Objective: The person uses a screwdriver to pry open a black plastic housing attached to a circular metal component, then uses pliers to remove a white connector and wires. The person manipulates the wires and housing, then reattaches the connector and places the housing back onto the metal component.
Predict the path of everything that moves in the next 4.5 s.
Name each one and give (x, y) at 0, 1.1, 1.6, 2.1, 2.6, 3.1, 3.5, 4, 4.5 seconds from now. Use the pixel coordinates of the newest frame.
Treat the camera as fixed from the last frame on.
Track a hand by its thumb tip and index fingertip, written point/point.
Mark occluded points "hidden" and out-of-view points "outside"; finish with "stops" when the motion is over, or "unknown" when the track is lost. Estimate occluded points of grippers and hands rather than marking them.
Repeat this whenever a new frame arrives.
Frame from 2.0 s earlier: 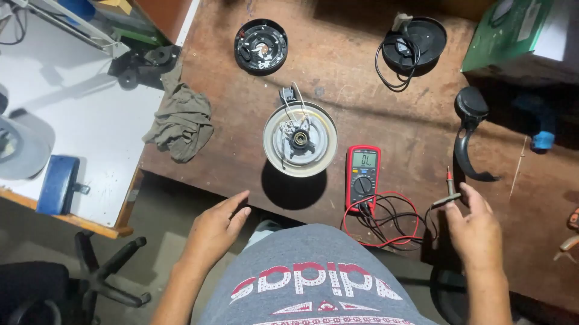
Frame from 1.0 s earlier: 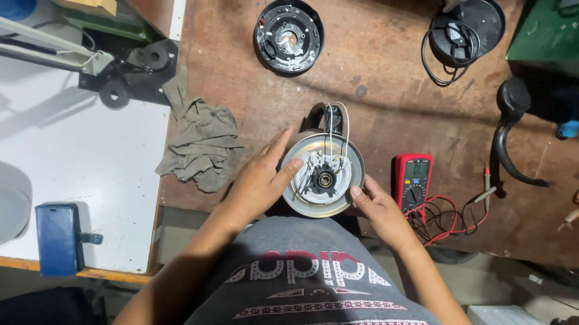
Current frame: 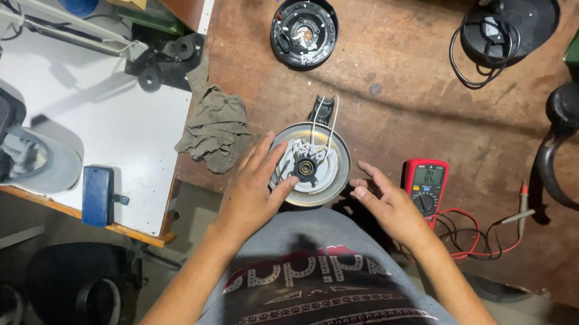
orange-handled needle-nose pliers: outside outside outside outside (419, 224) (368, 201) (362, 191) (356, 188) (351, 188)
left hand: (295, 181)/(285, 142) (273, 192)/(261, 157) unknown
right hand: (354, 190)/(356, 164) (433, 223)/(435, 204) outside outside (456, 263)/(440, 254) (361, 221)/(378, 203) (358, 208)/(362, 193) (353, 203)/(354, 191) (347, 200)/(351, 199)

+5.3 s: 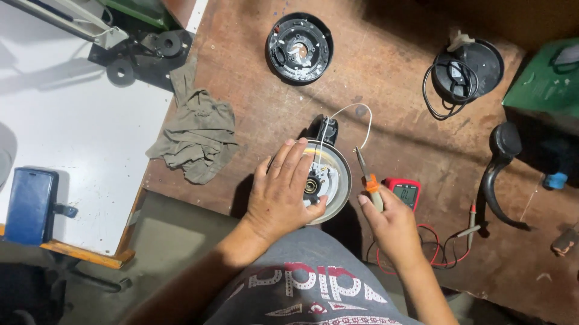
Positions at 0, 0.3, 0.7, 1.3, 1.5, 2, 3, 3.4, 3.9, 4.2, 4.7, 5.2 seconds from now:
steel electric kettle body with black handle and white wires: (313, 179) (311, 175) (315, 178) (315, 179) (317, 180) (313, 180) (317, 177) (316, 176) (314, 167) stops
orange-handled needle-nose pliers: (371, 184) (376, 203) (356, 208) (354, 202) (358, 201) (352, 202) (359, 211) (377, 182) (376, 160) (367, 166) stops
left hand: (322, 194)/(310, 153) (322, 190)/(309, 150) (329, 192)/(315, 153) (332, 193)/(315, 152) (333, 196)/(319, 155) (328, 194)/(314, 154) (312, 191)/(301, 168) (327, 201)/(297, 152) (317, 192)/(314, 141) stops
right hand: (358, 198)/(361, 191) (375, 222)/(365, 215) (356, 226)/(353, 237) (347, 217)/(361, 230) (353, 213)/(365, 224) (349, 220)/(356, 235) (359, 228)/(351, 220) (380, 200)/(381, 200) (389, 181)/(390, 179) (379, 182)/(381, 180) (368, 185)/(372, 180) (377, 179)/(388, 173)

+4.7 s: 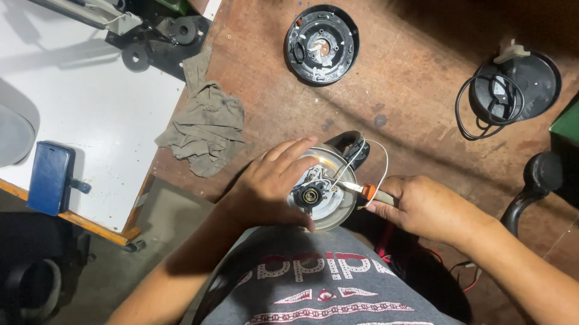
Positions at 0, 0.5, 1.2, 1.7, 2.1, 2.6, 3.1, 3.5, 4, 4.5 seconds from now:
steel electric kettle body with black handle and white wires: (317, 185) (316, 186) (317, 184) (326, 184) (323, 175) (327, 175) stops
orange-handled needle-nose pliers: (368, 191) (368, 189) (408, 184) (381, 203) (391, 191) (343, 232) (341, 227) (341, 225) (350, 236) (388, 176)
left hand: (315, 230)/(316, 160) (323, 229)/(316, 162) (327, 220)/(308, 156) (312, 219)/(292, 196) (315, 229)/(312, 158) (320, 227)/(314, 156) (321, 228)/(313, 154) (324, 230)/(312, 153) (317, 224)/(315, 149) (301, 180)/(299, 173)
right hand: (368, 210)/(376, 204) (381, 204)/(393, 199) (411, 205)/(413, 199) (369, 221)/(368, 212) (373, 206)/(373, 196) (339, 251)/(340, 257) (333, 241)/(337, 252) (333, 235)/(342, 246) (351, 258)/(351, 253) (363, 188)/(376, 188)

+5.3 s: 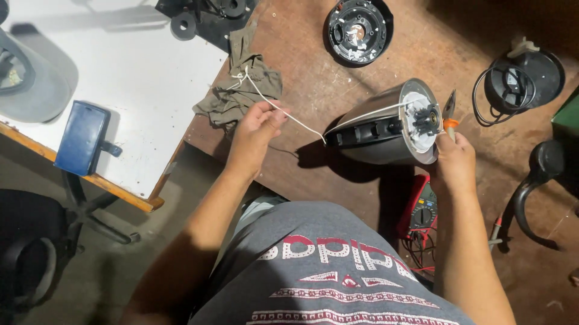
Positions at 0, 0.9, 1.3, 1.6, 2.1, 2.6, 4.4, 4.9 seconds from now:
steel electric kettle body with black handle and white wires: (385, 126) (289, 150) (297, 149) (304, 147) (311, 151) (313, 152) hidden hidden
orange-handled needle-nose pliers: (450, 124) (359, 156) (358, 159) (357, 167) (355, 178) stops
black and orange screwdriver: hidden hidden hidden hidden hidden hidden outside (577, 266)
left hand: (285, 116)/(283, 105) (318, 158)/(312, 136) (325, 162)/(326, 138) (334, 161)/(333, 138) (334, 169)/(335, 148) (339, 172)/(338, 150) unknown
right hand: (436, 135)/(432, 134) (360, 181)/(371, 177) (357, 173)/(368, 155) (347, 158)/(349, 135) (356, 136)/(350, 131) (356, 144)/(358, 132) (570, 265)/(569, 260) (564, 267)/(568, 274)

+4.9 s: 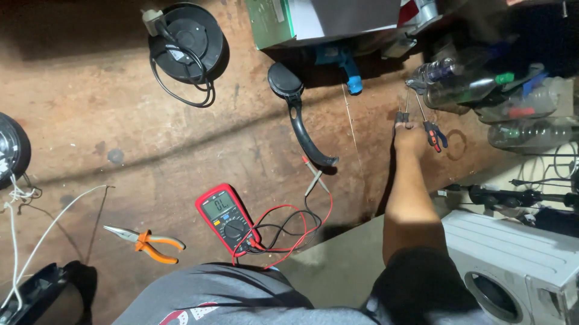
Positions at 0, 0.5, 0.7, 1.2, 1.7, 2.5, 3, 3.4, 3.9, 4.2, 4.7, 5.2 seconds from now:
steel electric kettle body with black handle and white wires: hidden (28, 313) (50, 270) outside outside outside outside outside outside outside outside outside
black and orange screwdriver: (399, 118) (386, 115) (335, 142) outside outside outside outside outside outside outside outside outside
right hand: (396, 124)/(403, 126) (382, 124)/(389, 120) (375, 132)/(379, 116) (52, 296)/(67, 269) (45, 287)/(62, 265) (20, 305)/(37, 270) outside (17, 311)/outside (1, 295)/(24, 251) outside (14, 307)/outside (24, 297)/(25, 277)

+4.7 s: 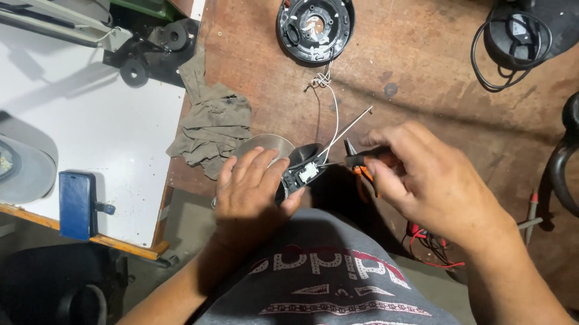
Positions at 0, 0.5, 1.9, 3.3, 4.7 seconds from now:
black and orange screwdriver: (367, 159) (379, 156) (346, 168) (357, 136) (348, 150)
right hand: (374, 170)/(372, 146) (365, 166)/(363, 150) (330, 172)/(339, 179) (370, 128)/(369, 110) (358, 161)/(344, 146)

